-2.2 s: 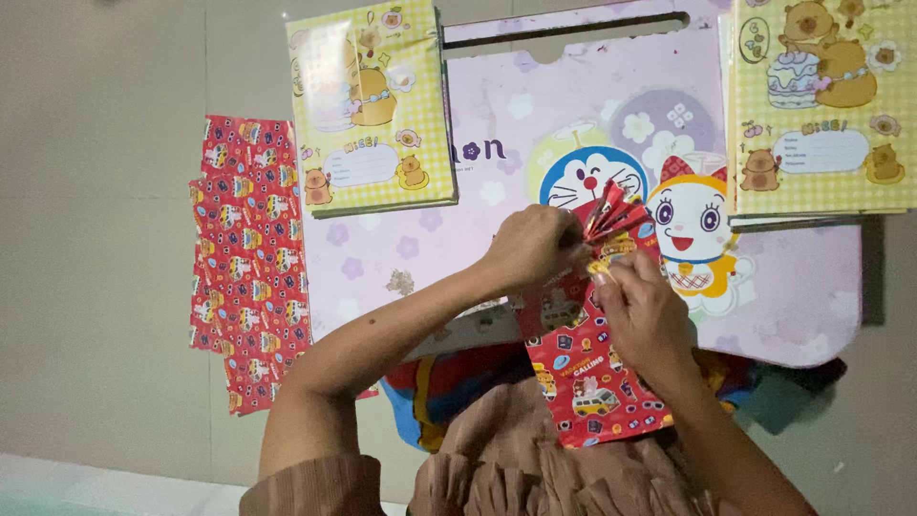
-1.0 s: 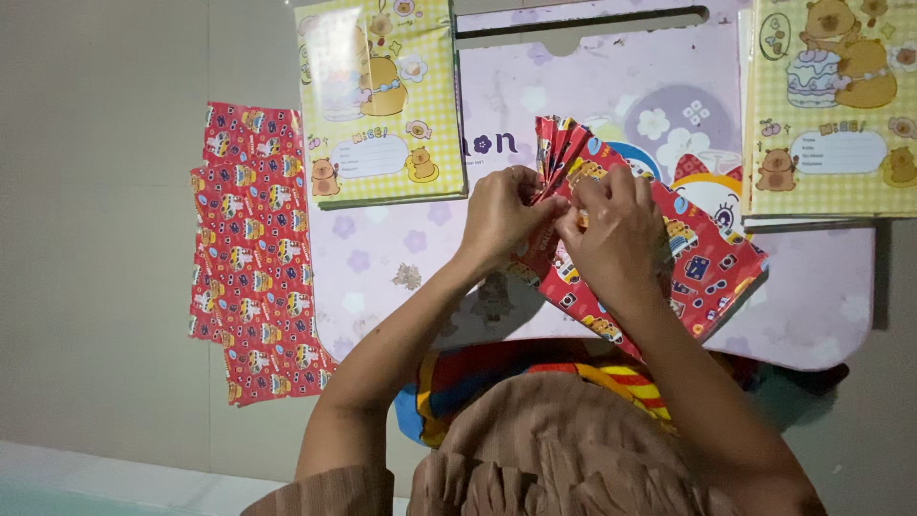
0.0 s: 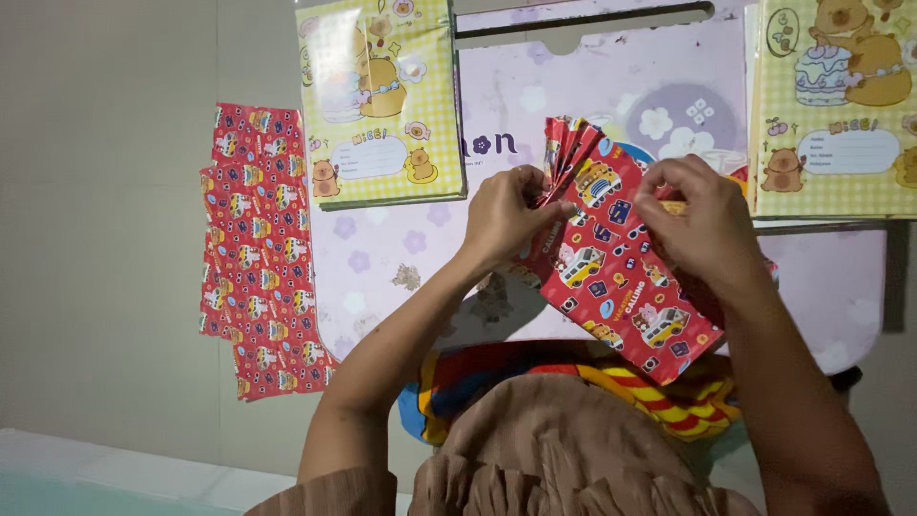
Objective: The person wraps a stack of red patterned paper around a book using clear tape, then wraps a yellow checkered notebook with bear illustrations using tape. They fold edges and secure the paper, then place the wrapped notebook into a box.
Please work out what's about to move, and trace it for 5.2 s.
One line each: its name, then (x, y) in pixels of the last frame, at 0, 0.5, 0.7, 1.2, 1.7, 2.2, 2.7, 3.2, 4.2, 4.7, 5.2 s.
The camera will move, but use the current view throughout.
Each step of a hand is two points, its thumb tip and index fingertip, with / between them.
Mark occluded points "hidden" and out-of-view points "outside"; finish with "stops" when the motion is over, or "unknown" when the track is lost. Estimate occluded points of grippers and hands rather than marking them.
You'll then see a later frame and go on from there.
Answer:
red patterned paper package with pleated top: (638, 265) (648, 259) (648, 260) (689, 57) (607, 173) (597, 154) (592, 143) stops
small roll of clear tape: (671, 208) (708, 184) (704, 184) (704, 225) (703, 271) (685, 261) (592, 243) hidden hidden (563, 255) (568, 233)
left hand: (574, 210)/(545, 197) (570, 196)/(562, 198) (575, 209)/(560, 201) (566, 121)/(548, 99) (563, 269)/(558, 265) (527, 271)/(545, 255) (539, 275)/(540, 254) (549, 280)/(538, 258) (515, 274)/(499, 249) (538, 276)/(523, 263) (534, 268)/(515, 259)
right hand: (637, 198)/(646, 190) (679, 191)/(687, 184) (673, 188)/(677, 181) (786, 98)/(791, 85) (680, 255)/(684, 253) (650, 257)/(660, 247) (571, 251)/(574, 238) (563, 282)/(559, 258) (557, 273)/(573, 241) (561, 291)/(569, 247) (555, 247)/(566, 212)

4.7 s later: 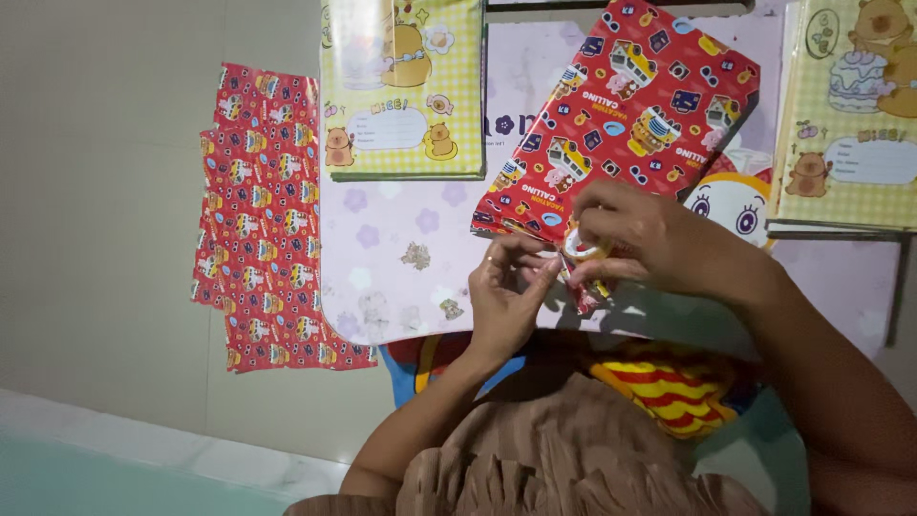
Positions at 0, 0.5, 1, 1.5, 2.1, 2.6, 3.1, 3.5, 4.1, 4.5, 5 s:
red patterned paper package with pleated top: (623, 136) (623, 137) (626, 133) (630, 131) (626, 132) (622, 128) (623, 128) (625, 128) (631, 130) (661, 156) (728, 108)
small roll of clear tape: (585, 244) (587, 222) hidden hidden hidden hidden hidden hidden (698, 229) hidden hidden
left hand: (554, 264)/(540, 249) (550, 256)/(531, 245) (557, 247)/(526, 223) (560, 249)/(563, 235) (557, 249)/(562, 230) (552, 263)/(568, 237) (563, 265)/(579, 240) (561, 261)/(579, 238) (557, 245)/(579, 224) (624, 226)/(655, 196) (569, 140)/(558, 65)
right hand: (580, 280)/(592, 236) (573, 236)/(588, 201) (575, 231)/(589, 196) (577, 239)/(572, 216) (572, 240)/(570, 219) (588, 225)/(592, 203) (582, 223)/(586, 205) (595, 233)/(587, 207) (658, 261)/(681, 207) (716, 246)/(757, 220) (797, 159)/outside

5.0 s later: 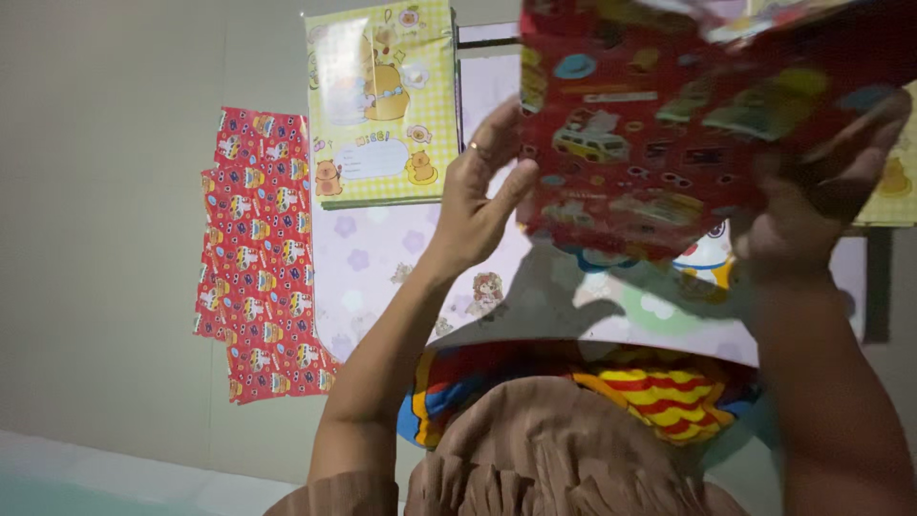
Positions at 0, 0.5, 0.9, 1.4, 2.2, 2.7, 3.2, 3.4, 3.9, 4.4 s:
red patterned paper package with pleated top: (666, 122) (632, 164) (591, 189) (555, 127) (419, 78) (404, 86) (399, 85) (395, 89) stops
small roll of clear tape: hidden hidden (694, 153) (670, 118) (519, 58) (495, 74) (528, 140) (500, 159) (563, 205) outside
left hand: (530, 159)/(516, 93) (522, 127)/(523, 89) (499, 80)/(513, 70) (491, 124)/(489, 104) (354, 71)/(342, 46) (347, 87)/(326, 63) (475, 198)/(424, 118) (470, 204)/(420, 121) (497, 212)/(461, 124) (709, 217)/(714, 180)
right hand: (745, 164)/(845, 103) (717, 147)/(758, 91) (657, 156)/(692, 139) (643, 125)/(673, 102) (479, 64)/(521, 35) (469, 73)/(494, 58) (519, 150)/(525, 129) (483, 162)/(493, 139) (557, 208)/(560, 189) (902, 191)/outside

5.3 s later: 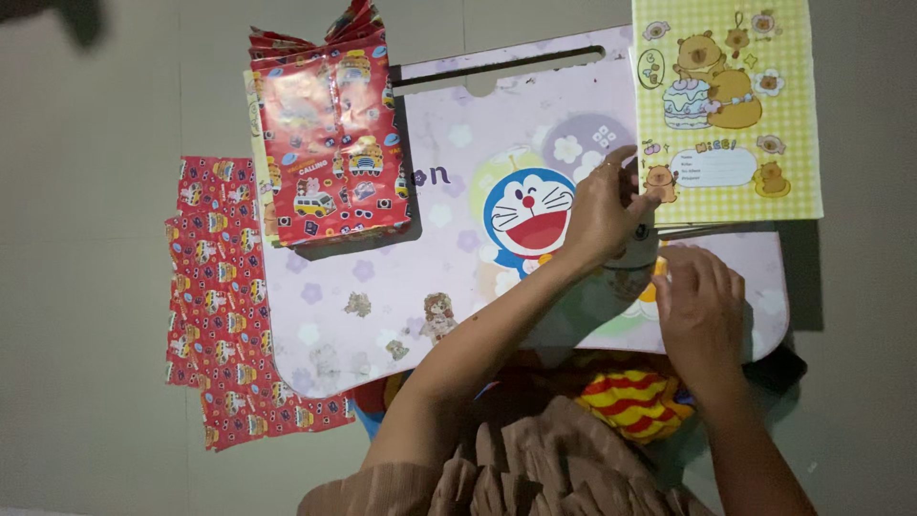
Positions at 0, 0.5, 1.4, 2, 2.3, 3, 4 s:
small roll of clear tape: (742, 241) (701, 267) stops
yellow checkered bear cover sheet: (725, 107) (667, 117) (688, 93) (677, 92) (609, 99) (484, 157) (470, 190)
stack of yellow checkered bear covers: hidden hidden (756, 191) (735, 157) (689, 112) (730, 90) (692, 110)
left hand: (657, 195)/(634, 145) (581, 195)/(570, 160) (688, 220)/(695, 171) (656, 181)/(631, 155) (592, 156)/(581, 152) (362, 249)/(344, 246) (512, 246)/(480, 178)
right hand: (654, 283)/(667, 255) (717, 248)/(754, 241) (780, 180)/(821, 171) (813, 149)/(770, 130) (729, 187)/(762, 149) (788, 166)/(832, 133) (770, 176)/(802, 152)

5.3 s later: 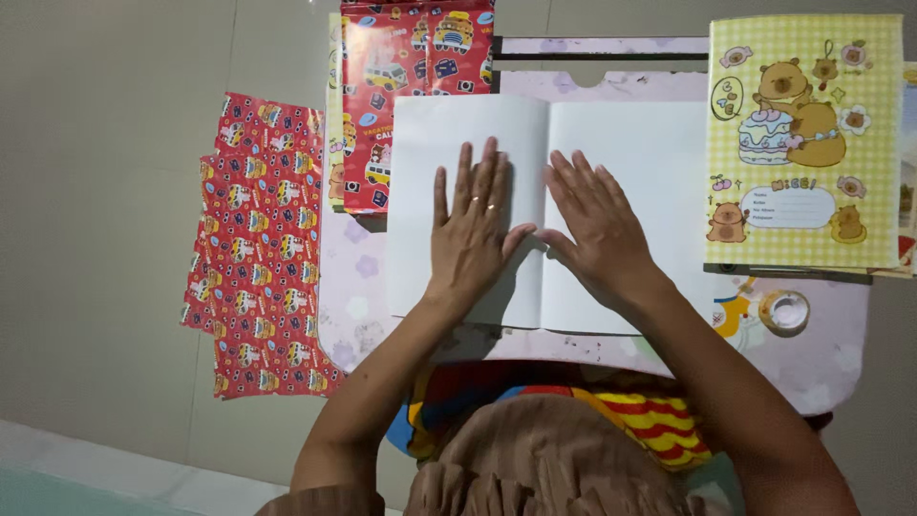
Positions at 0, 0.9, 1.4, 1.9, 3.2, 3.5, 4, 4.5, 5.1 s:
red patterned paper package with pleated top: (408, 79) (414, 82) (389, 87) (392, 105) stops
yellow checkered bear cover sheet: (546, 215) (552, 231) (536, 229) (561, 245) (580, 238) (584, 239) (590, 234) stops
left hand: (534, 227)/(500, 156) (367, 150)/(336, 121) (349, 144)/(304, 111) (453, 254)/(381, 202) (500, 286)/(508, 230) (534, 271)/(520, 217) (543, 267)/(531, 216) (522, 251)/(527, 210) (477, 152)/(483, 141)
right hand: (534, 237)/(549, 169) (478, 158)/(500, 107) (461, 174)/(484, 107) (568, 278)/(604, 211) (544, 305)/(534, 247) (564, 286)/(570, 234) (542, 299)/(555, 245) (542, 298)/(547, 250) (543, 295)/(547, 248)

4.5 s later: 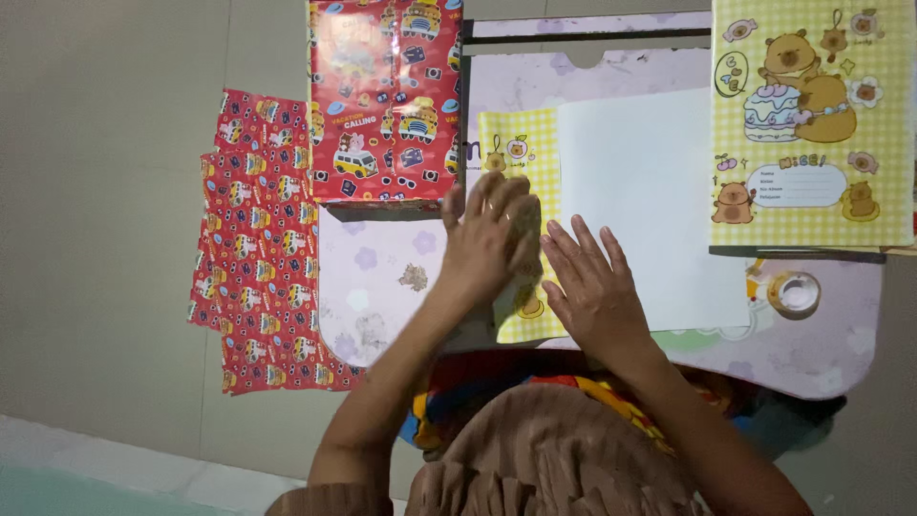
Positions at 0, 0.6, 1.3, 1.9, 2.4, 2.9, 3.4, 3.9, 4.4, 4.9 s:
left hand: (523, 239)/(527, 196) (474, 138)/(480, 127) (499, 204)/(487, 140) (506, 235)/(487, 140) (487, 180)/(486, 139) (495, 243)/(488, 202) (499, 262)/(490, 183) (527, 205)/(486, 129) (560, 245)/(559, 174) (554, 271)/(563, 206)
right hand: (545, 286)/(548, 237) (545, 283)/(548, 235) (546, 285)/(550, 237) (537, 281)/(534, 241) (506, 304)/(532, 253) (502, 303)/(505, 261) (512, 344)/(499, 319) (504, 355)/(488, 322) (569, 327)/(580, 298) (653, 324)/(722, 286)

